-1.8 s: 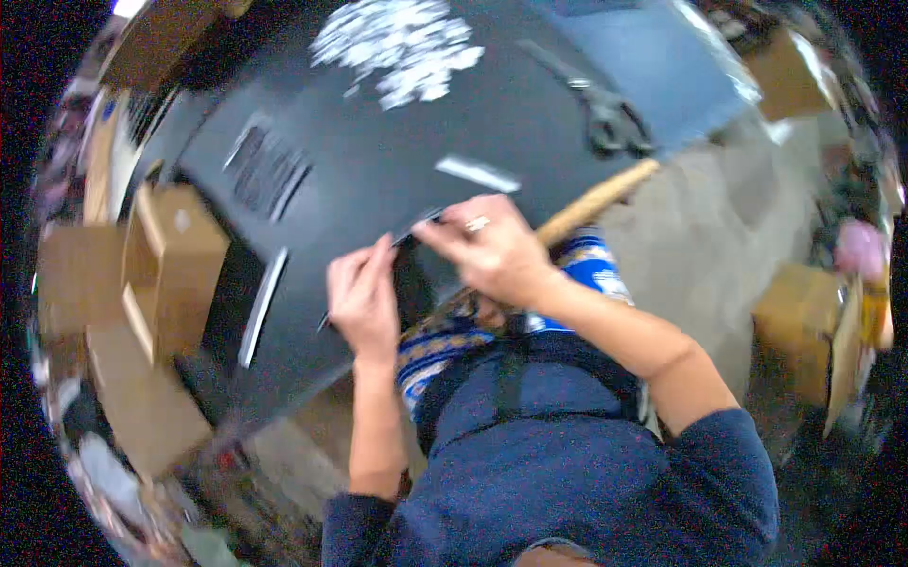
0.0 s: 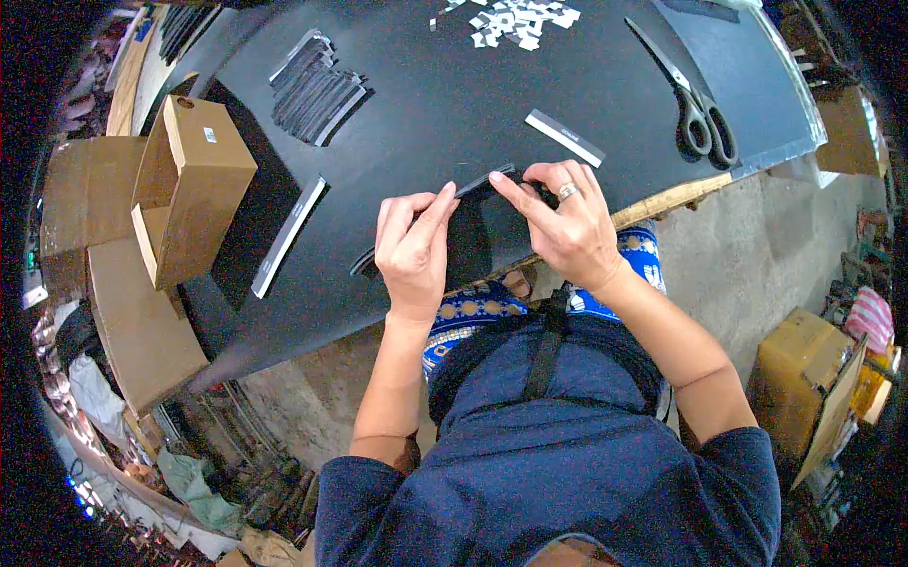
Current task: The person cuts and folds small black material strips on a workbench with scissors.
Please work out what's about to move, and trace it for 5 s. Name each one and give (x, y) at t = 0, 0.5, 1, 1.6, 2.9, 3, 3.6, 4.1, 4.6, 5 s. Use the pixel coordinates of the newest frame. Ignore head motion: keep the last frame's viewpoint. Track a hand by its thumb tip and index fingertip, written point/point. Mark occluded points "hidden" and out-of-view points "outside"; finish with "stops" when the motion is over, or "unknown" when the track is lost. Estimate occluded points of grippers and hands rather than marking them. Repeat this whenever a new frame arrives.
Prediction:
bundle of long black-and-white strips: (433, 206) (432, 208) (432, 209) (432, 207) (428, 211) (452, 209) (453, 216) (480, 198) (501, 213) (511, 215)

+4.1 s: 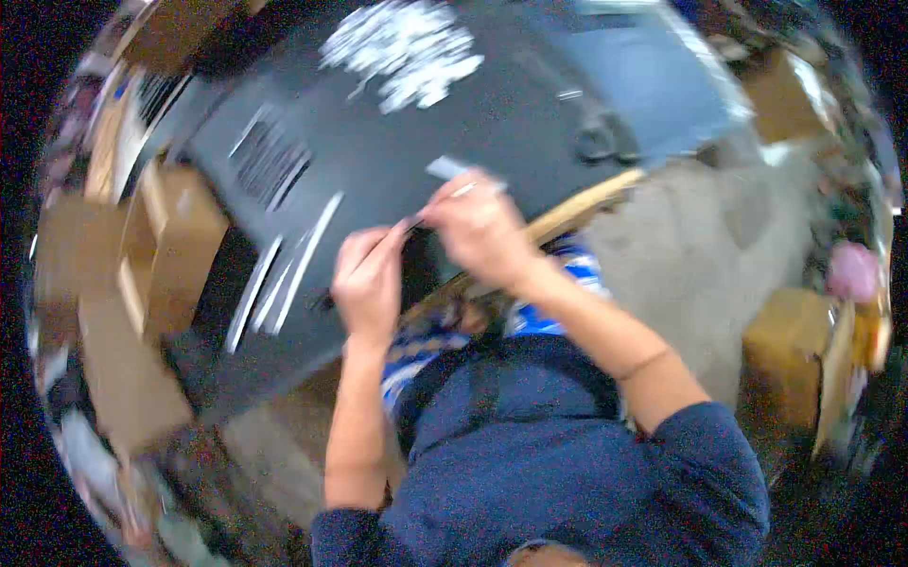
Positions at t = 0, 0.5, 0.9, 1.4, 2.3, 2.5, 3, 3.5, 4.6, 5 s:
bundle of long black-and-white strips: (393, 237) (412, 247) (420, 247) (418, 248) (412, 251) (414, 251) (406, 249) (404, 244) (396, 246) (395, 250)
short black-and-white strip: (457, 172) (457, 172) (457, 172) (457, 172) (457, 172) (457, 172) (457, 172) (470, 165) (454, 169) (429, 230)
right hand: (441, 220)/(433, 217) (469, 230)/(461, 227) (477, 230)/(467, 223) (475, 234)/(472, 230) (471, 225)/(467, 225) (471, 223)/(467, 221) (476, 178)/(494, 149) (486, 164)/(491, 156) (488, 169)/(484, 160) (458, 234)/(459, 230)

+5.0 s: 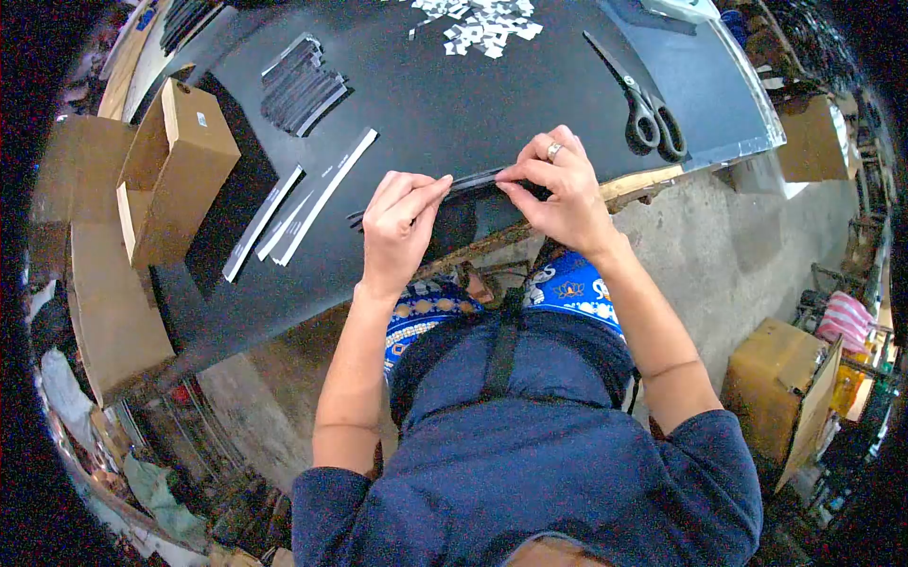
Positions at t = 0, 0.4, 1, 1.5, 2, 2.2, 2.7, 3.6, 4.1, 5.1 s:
bundle of long black-and-white strips: (440, 191) (438, 192) (440, 193) (440, 192) (440, 192) (439, 191) (473, 184) (456, 184) stops
left hand: (441, 193)/(449, 177) (441, 193)/(450, 177) (440, 195)/(452, 178) (438, 196)/(451, 177) (438, 196)/(452, 178) (438, 195)/(450, 177) (474, 201)/(483, 167) (439, 197)/(465, 175) (432, 197)/(455, 174) (438, 194)/(455, 176)
right hand: (508, 188)/(512, 183) (506, 184)/(510, 180) (507, 182)/(511, 177) (507, 180)/(513, 175) (505, 178)/(509, 171) (505, 175)/(501, 167) (514, 180)/(507, 173) (473, 193)/(472, 176) (489, 182)/(486, 174) (484, 190)/(482, 176)

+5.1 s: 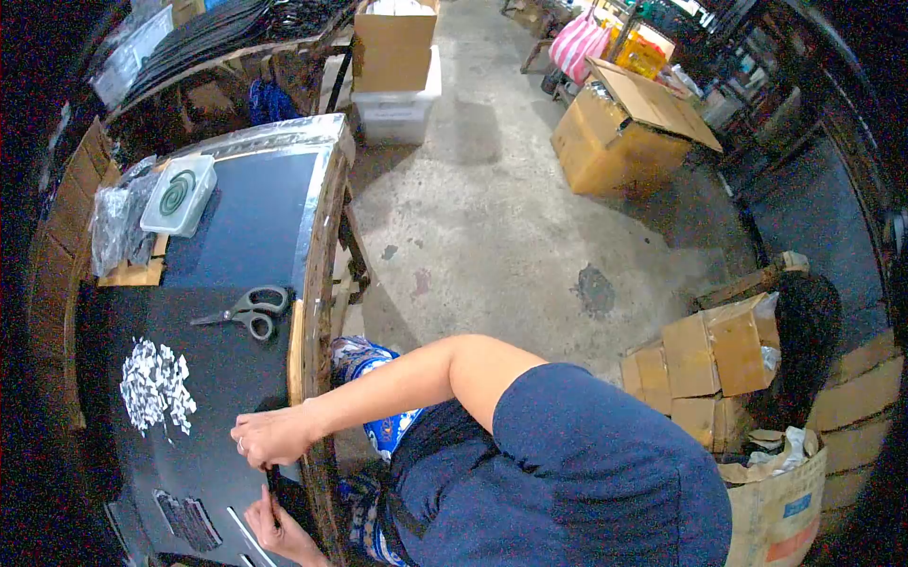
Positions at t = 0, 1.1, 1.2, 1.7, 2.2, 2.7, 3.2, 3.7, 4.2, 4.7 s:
left hand: (273, 501)/(261, 487) (270, 498)/(260, 487) (273, 499)/(265, 489) (272, 498)/(262, 488) (275, 503)/(263, 492) (273, 501)/(262, 491) (274, 504)/(263, 490) (270, 482)/(268, 479) (272, 478)/(275, 474) (272, 477)/(277, 475)

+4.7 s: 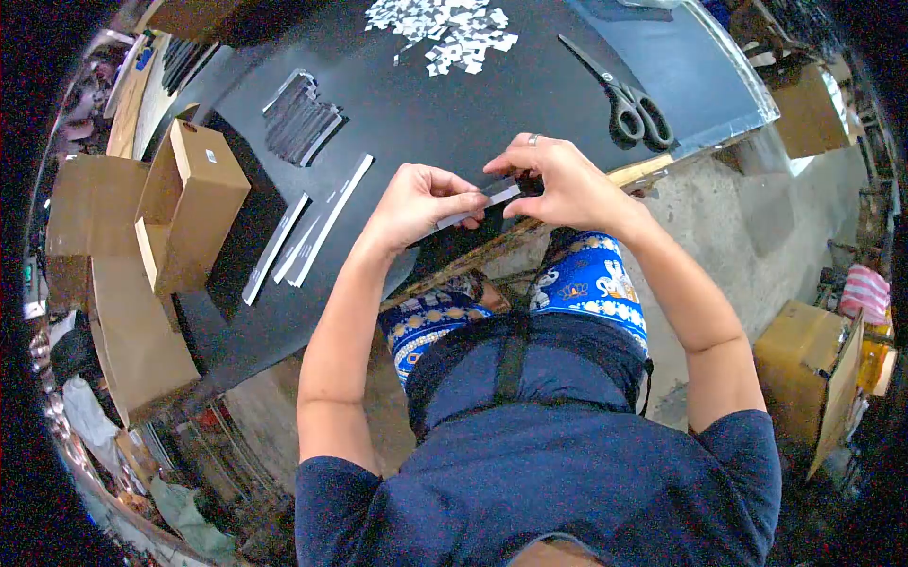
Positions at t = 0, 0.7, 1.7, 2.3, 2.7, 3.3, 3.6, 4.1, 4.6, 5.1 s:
black-handled scissors: (624, 99) (624, 99) (619, 122) (544, 185) (538, 180) (540, 179) (543, 180) (548, 144) (525, 96) (519, 91)
bundle of long black-and-white strips: (457, 214) (455, 216) (444, 195) (442, 195) (444, 195) (446, 195) (448, 194) (454, 195) (458, 198) (462, 207)
left hand: (481, 201)/(481, 204) (480, 198)/(481, 201) (470, 163)/(475, 167) (469, 157)/(475, 161) (469, 158)/(476, 163) (472, 158)/(476, 162) (473, 157)/(479, 162) (483, 161)/(488, 161) (479, 171)/(483, 163) (466, 197)/(476, 182)
right hand: (513, 205)/(492, 169) (502, 208)/(492, 189) (628, 149)/(626, 130) (542, 231)/(552, 199) (534, 223)/(545, 194) (539, 221)/(547, 191) (545, 220)/(550, 189) (538, 186)/(546, 152) (507, 138)/(525, 103) (505, 137)/(519, 102)

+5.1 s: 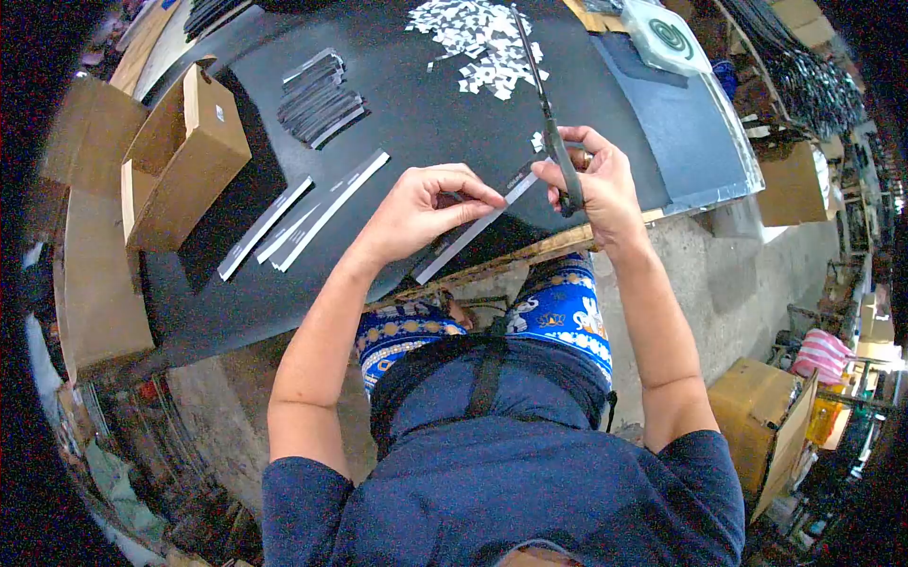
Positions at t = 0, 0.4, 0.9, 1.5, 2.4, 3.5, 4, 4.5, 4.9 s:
black-handled scissors: (550, 128) (548, 133) (574, 271) (548, 272) (547, 270) (546, 271) (543, 268) (539, 272) (645, 202)
bundle of long black-and-white strips: (478, 224) (480, 234) (448, 224) (466, 233) (470, 232) (471, 232) (471, 228) (457, 221) (428, 221)
left hand: (484, 215)/(496, 203) (484, 235)/(503, 209) (453, 222)/(472, 192) (476, 231)/(496, 202) (480, 230)/(500, 202) (481, 231)/(501, 200) (481, 228)/(502, 198) (468, 229)/(491, 196) (441, 225)/(461, 192)
right hand: (535, 167)/(548, 138) (535, 173)/(546, 143) (579, 327)/(584, 285) (549, 322)/(557, 287) (550, 321)/(558, 285) (548, 317)/(556, 286) (544, 311)/(553, 282) (541, 312)/(551, 289) (627, 210)/(651, 186)

